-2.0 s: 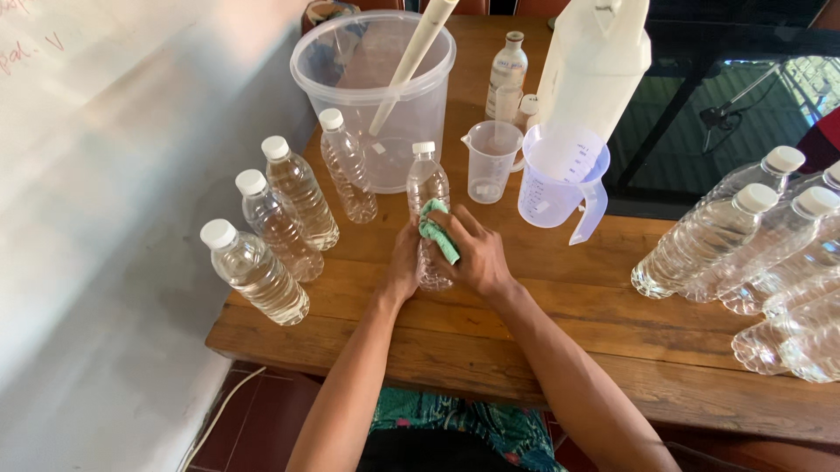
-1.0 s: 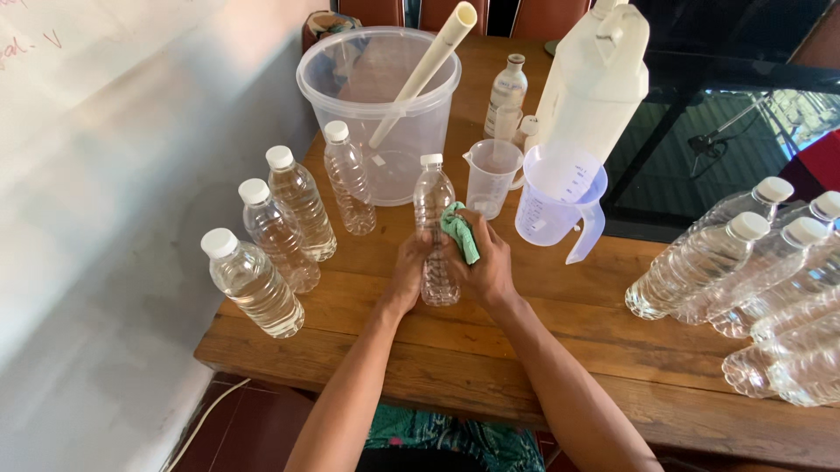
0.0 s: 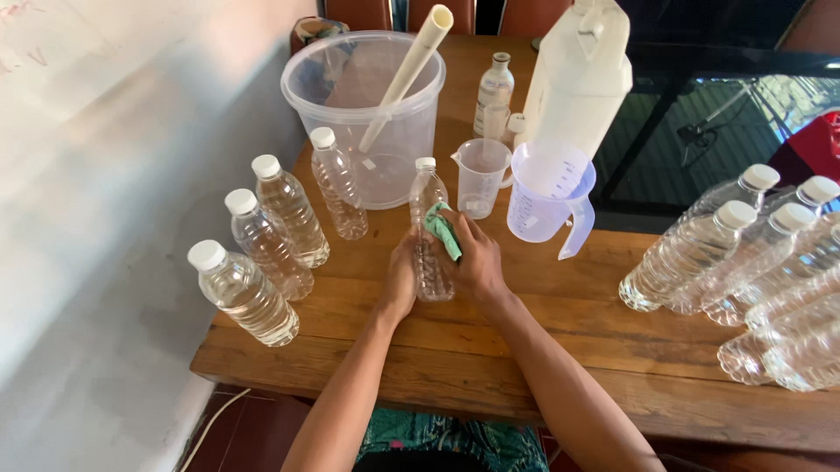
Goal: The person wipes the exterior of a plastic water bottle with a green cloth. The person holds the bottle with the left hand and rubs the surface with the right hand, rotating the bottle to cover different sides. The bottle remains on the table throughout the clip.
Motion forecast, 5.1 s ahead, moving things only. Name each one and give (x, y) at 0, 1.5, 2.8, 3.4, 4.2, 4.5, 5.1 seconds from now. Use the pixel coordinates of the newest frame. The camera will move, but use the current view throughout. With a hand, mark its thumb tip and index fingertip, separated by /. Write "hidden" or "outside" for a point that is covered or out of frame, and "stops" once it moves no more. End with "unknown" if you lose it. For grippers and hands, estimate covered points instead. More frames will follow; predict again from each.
green cloth: (442, 229) (465, 228) (444, 234) (441, 237) (440, 238) (441, 238) (451, 233)
left hand: (418, 223)/(433, 235) (436, 230)/(441, 217) (427, 233)/(434, 224) (418, 222)/(427, 208) (410, 226)/(421, 222) (421, 223)/(429, 222) (438, 234)/(432, 216)
right hand: (432, 237)/(439, 211) (454, 225)/(461, 219) (429, 239)/(441, 213) (422, 247)/(436, 217) (423, 248)/(432, 215) (427, 248)/(435, 217) (435, 241)/(444, 213)

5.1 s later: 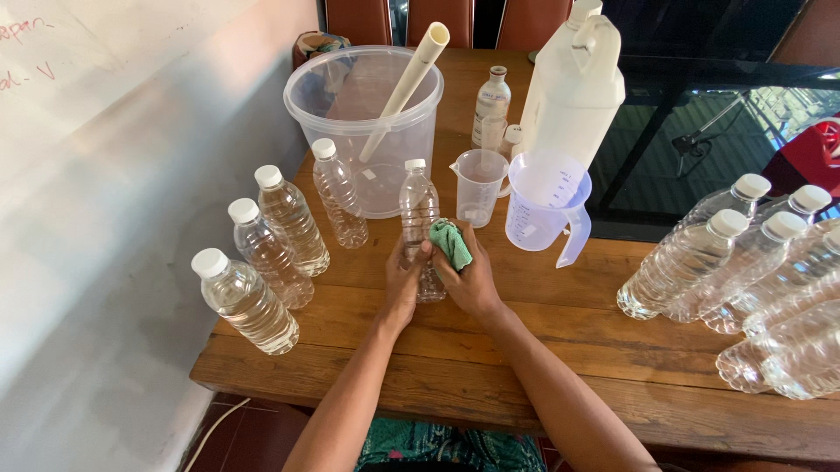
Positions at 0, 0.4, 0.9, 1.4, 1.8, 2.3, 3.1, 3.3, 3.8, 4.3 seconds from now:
left hand: (437, 243)/(431, 226) (416, 232)/(425, 224) (416, 240)/(418, 225) (410, 233)/(419, 230) (412, 240)/(434, 236) (414, 242)/(419, 236) (428, 243)/(436, 257) (430, 234)/(436, 255) (430, 237)/(439, 229) (436, 242)/(448, 262)
right hand: (434, 250)/(443, 223) (439, 243)/(446, 230) (413, 249)/(436, 256) (408, 255)/(430, 243) (436, 242)/(458, 217) (427, 257)/(453, 227) (421, 259)/(441, 242) (418, 264)/(438, 254) (424, 261)/(441, 246) (413, 271)/(435, 255)

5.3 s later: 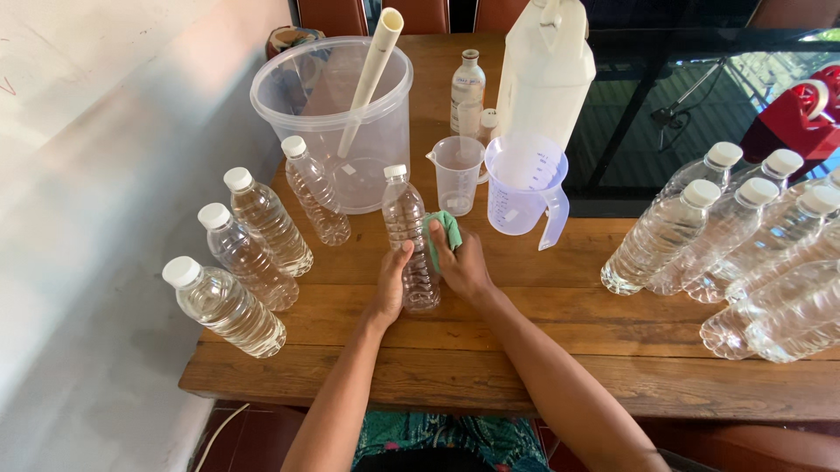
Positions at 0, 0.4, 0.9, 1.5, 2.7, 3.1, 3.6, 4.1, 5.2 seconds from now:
clear plastic bottle with white cap: (409, 239) (402, 237) (410, 239) (391, 234) (393, 235) (396, 233) (403, 236) (405, 234) (411, 236)
green cloth: (444, 235) (423, 254) (447, 231) (395, 283) (427, 261) (411, 276) (407, 284) (443, 239) (425, 246)
left hand: (424, 238)/(443, 238) (407, 237)/(429, 244) (419, 238)/(432, 228) (391, 223)/(408, 245) (391, 232)/(414, 234) (398, 233)/(416, 237) (394, 239)/(424, 242) (406, 235)/(419, 222) (409, 241)/(422, 226)
right hand: (433, 224)/(436, 249) (409, 257)/(411, 234) (437, 224)/(437, 219) (385, 282)/(389, 267) (414, 263)/(424, 259) (395, 276)/(403, 262) (390, 285)/(393, 261) (430, 241)/(438, 222) (414, 246)/(418, 226)

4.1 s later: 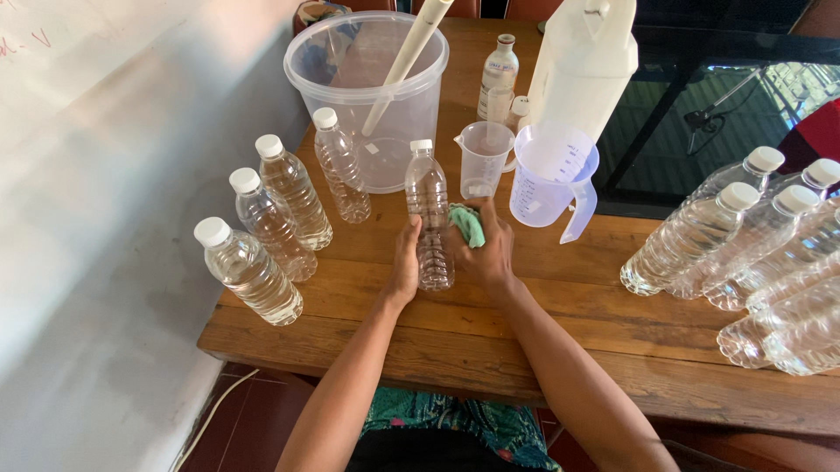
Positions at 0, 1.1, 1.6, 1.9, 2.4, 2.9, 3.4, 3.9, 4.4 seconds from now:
clear plastic bottle with white cap: (429, 216) (434, 220) (435, 226) (437, 227) stops
green cloth: (467, 224) (450, 229) (472, 215) (480, 212) (486, 212) (483, 210) (472, 210) (464, 212) (469, 225)
left hand: (432, 217)/(443, 206) (432, 224)/(445, 210) (452, 240)/(449, 220) (451, 244)/(450, 223) (462, 246)/(451, 210) (459, 249)/(455, 216) (448, 239)/(452, 221) stops
right hand: (453, 226)/(464, 207) (439, 228)/(445, 208) (465, 209)/(461, 204) (464, 200)/(461, 208) (470, 197)/(467, 208) (465, 200)/(459, 204) (457, 200)/(452, 203) (455, 206)/(457, 231) (465, 197)/(459, 194)

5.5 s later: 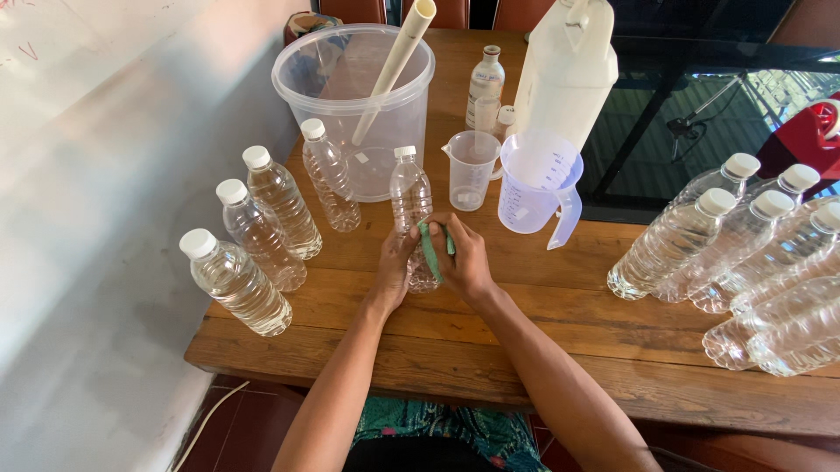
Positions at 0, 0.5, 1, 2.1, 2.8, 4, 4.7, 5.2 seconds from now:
green cloth: (432, 246) (432, 247) (433, 247) (415, 252) (427, 245) (434, 243) (442, 236) (435, 240)
left hand: (427, 223)/(427, 206) (423, 219)/(425, 207) (436, 236)/(427, 215) (398, 218)/(426, 224) (400, 219)/(416, 208) (409, 221)/(429, 211) (412, 217)/(414, 209) (399, 219)/(421, 216)
right hand: (435, 223)/(426, 222) (435, 222)/(427, 221) (436, 222)/(427, 218) (403, 258)/(401, 249) (411, 249)/(414, 235) (417, 239)/(423, 220) (429, 226)/(434, 209) (420, 238)/(426, 219)

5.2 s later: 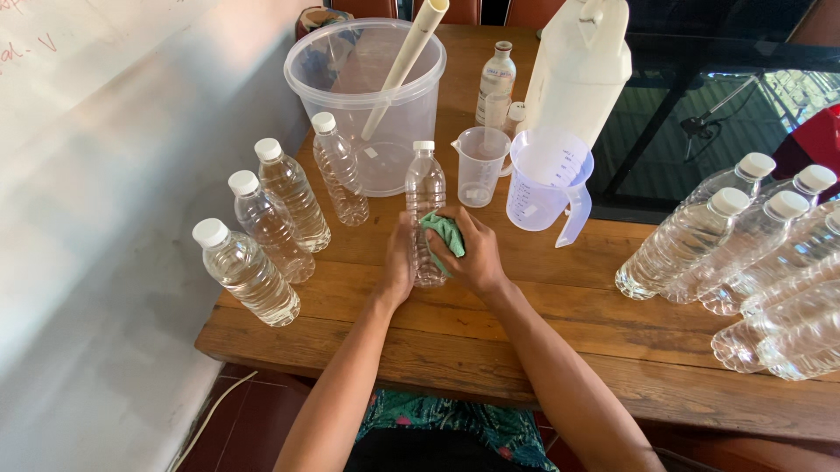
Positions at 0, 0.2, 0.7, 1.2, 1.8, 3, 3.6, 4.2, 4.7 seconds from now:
green cloth: (444, 236) (448, 235) (443, 237) (440, 238) (452, 229) (451, 233) (452, 233) (462, 227) (459, 227)
left hand: (408, 215)/(430, 212) (431, 219)/(442, 203) (420, 215)/(440, 205) (423, 220)/(435, 217) (419, 221)/(425, 208) (433, 224)/(438, 222) (448, 242)/(436, 204) (444, 242)/(441, 219) (440, 242)/(444, 219)
right hand: (428, 234)/(435, 216) (432, 228)/(440, 211) (427, 232)/(433, 215) (425, 236)/(430, 217) (443, 215)/(446, 203) (432, 225)/(440, 208) (436, 228)/(442, 210) (452, 211)/(457, 207) (448, 216)/(451, 205)

